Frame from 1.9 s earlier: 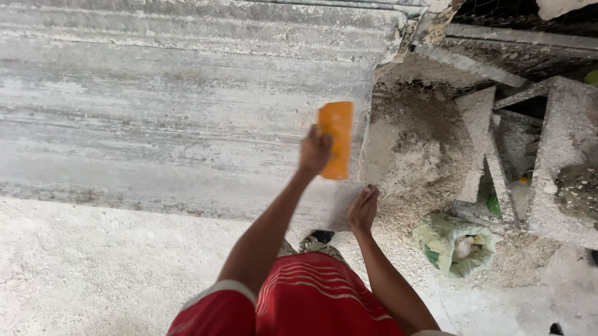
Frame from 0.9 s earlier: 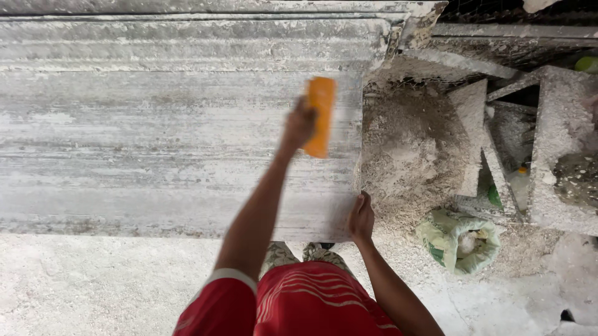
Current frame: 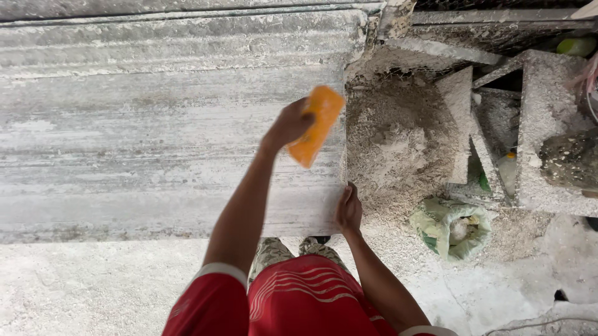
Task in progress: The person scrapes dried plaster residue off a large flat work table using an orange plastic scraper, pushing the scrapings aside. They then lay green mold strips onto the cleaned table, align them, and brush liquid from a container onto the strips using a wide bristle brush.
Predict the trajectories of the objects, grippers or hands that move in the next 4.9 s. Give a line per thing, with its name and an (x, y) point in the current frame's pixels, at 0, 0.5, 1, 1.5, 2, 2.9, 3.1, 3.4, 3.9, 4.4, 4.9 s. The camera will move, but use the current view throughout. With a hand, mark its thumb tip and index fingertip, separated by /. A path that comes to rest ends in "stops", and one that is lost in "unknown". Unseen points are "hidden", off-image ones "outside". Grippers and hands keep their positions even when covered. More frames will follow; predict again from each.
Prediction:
orange plastic scraper: (316, 126) (347, 174) (310, 222) (213, 253) outside outside outside outside outside outside outside
left hand: (316, 113)/(318, 97) (342, 162)/(338, 146) (304, 206)/(303, 198) (200, 245)/(205, 232) outside outside outside outside outside outside outside
right hand: (348, 183)/(349, 178) (404, 206)/(411, 206) (403, 185)/(393, 183) (237, 187)/(221, 191) (70, 277)/(79, 277) outside outside outside outside outside outside

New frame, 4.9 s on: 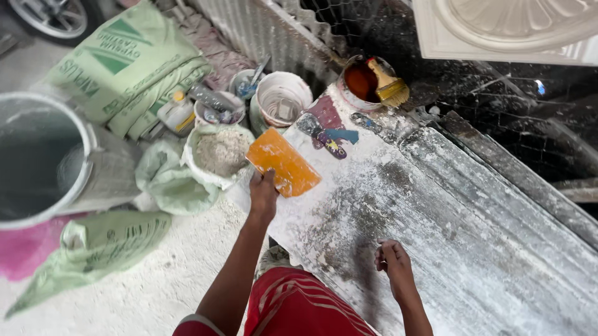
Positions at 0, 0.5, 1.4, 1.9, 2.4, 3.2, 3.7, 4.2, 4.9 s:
orange plastic scraper: (282, 163) (296, 142) (313, 132) (324, 116) stops
teal green mold strip: (509, 210) (509, 210) (509, 210) (509, 210) (509, 210) (509, 210) (509, 210) (509, 210) outside
purple-handled putty knife: (320, 136) (320, 136) (320, 136) (320, 136) (338, 136) (352, 127) (349, 130) (349, 136) (349, 136)
small blue scraper: (342, 136) (342, 136) (342, 136) (342, 136) (359, 135) (364, 138) stops
left hand: (273, 172)/(272, 162) (288, 146)/(286, 143) (305, 135)/(305, 137) (313, 125)/(316, 128) (346, 159)/(350, 144) (365, 162)/(364, 148) (358, 168)/(362, 165) (386, 189)/(391, 186) (432, 169)/(458, 163)
right hand: (386, 245)/(379, 247) (378, 280)/(371, 279) (360, 262)/(353, 261) (356, 262)/(349, 261) (352, 261)/(345, 260) (355, 270)/(350, 268) (354, 277)/(348, 275) (365, 276)/(393, 277) (360, 281)/(390, 282)

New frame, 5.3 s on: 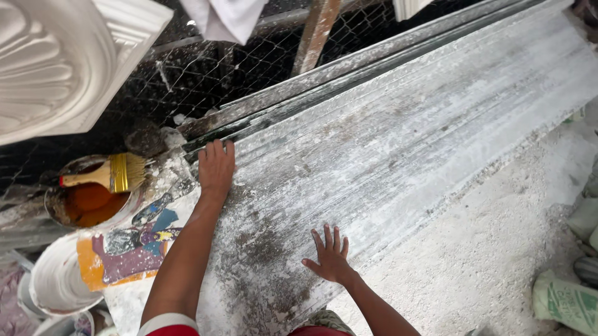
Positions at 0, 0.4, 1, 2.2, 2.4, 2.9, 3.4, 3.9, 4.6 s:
teal green mold strip: (402, 86) (421, 107) (436, 149) (432, 187) (429, 197) (441, 194) (454, 191) (451, 191) (445, 200)
left hand: (234, 165)/(227, 143) (249, 190)/(246, 187) (291, 279)/(290, 269) (262, 322)/(249, 316) (252, 331)/(238, 319) (274, 322)/(261, 310) (308, 309)/(297, 300) (313, 305)/(302, 298) (316, 305)/(305, 296)
right hand: (303, 262)/(315, 230) (303, 258)/(313, 229) (397, 200)/(390, 201) (382, 217)/(378, 225) (376, 233)/(372, 239) (395, 224)/(390, 229) (419, 215)/(412, 219) (419, 214)/(412, 223) (389, 242)/(383, 251)

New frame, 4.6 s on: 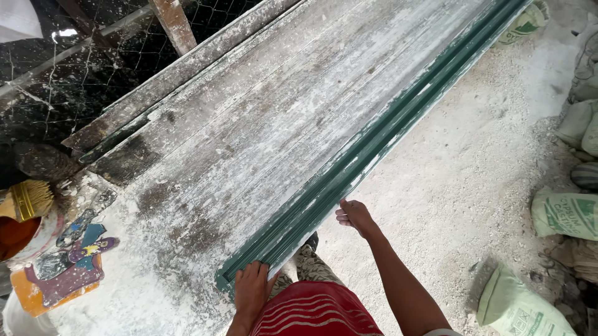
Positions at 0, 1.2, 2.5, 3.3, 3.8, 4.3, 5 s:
teal green mold strip: (378, 142) (374, 146) (377, 144) (374, 144) (373, 149) (382, 135) (364, 161)
left hand: (277, 276)/(265, 270) (280, 281)/(277, 270) (267, 289)/(247, 248) (266, 291)/(245, 252) (266, 292)/(250, 253) (255, 255)/(234, 234) (278, 199)/(267, 184)
right hand: (341, 198)/(339, 209) (327, 212)/(323, 216) (323, 214)/(320, 219) (322, 218)/(320, 224) (323, 219)/(319, 225) (366, 186)/(360, 197) (359, 130)/(365, 120)

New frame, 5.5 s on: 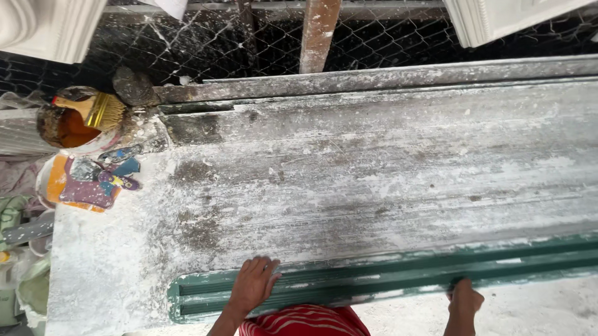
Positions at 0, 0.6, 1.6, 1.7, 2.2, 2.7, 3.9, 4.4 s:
teal green mold strip: (392, 275) (387, 223) (371, 151) (371, 153) (368, 140) (410, 131) stops
olive green mold strip: (378, 111) (378, 111) (378, 111) (378, 111) (378, 111) (403, 101) (402, 137) (401, 189)
left hand: (277, 275)/(276, 261) (264, 217)/(263, 208) (267, 175)/(266, 166) (268, 174)/(266, 165) (270, 147)/(266, 130) (285, 122)/(276, 101) (282, 170)/(285, 168) (291, 231)/(298, 230)
right hand: (467, 269)/(460, 284) (452, 225)/(442, 237) (443, 180)/(437, 191) (443, 178)/(435, 190) (431, 169)/(431, 187) (368, 190)/(364, 190) (421, 182)/(408, 180) (474, 185)/(462, 177)

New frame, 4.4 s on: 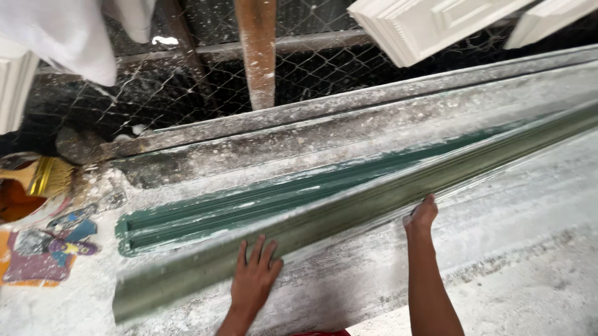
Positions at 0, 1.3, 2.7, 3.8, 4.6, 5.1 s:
olive green mold strip: (364, 207) (419, 264) (381, 270) (377, 270) (403, 267) (388, 271)
left hand: (267, 265)/(273, 264) outside outside/(250, 300) (119, 321)/outside (152, 330)/outside (132, 319)/(126, 334)
right hand: (433, 189)/(422, 182) (417, 277)/(411, 271) (367, 332)/(363, 326) (350, 284)/(386, 276) (408, 279)/(428, 277) (391, 283)/(410, 282)

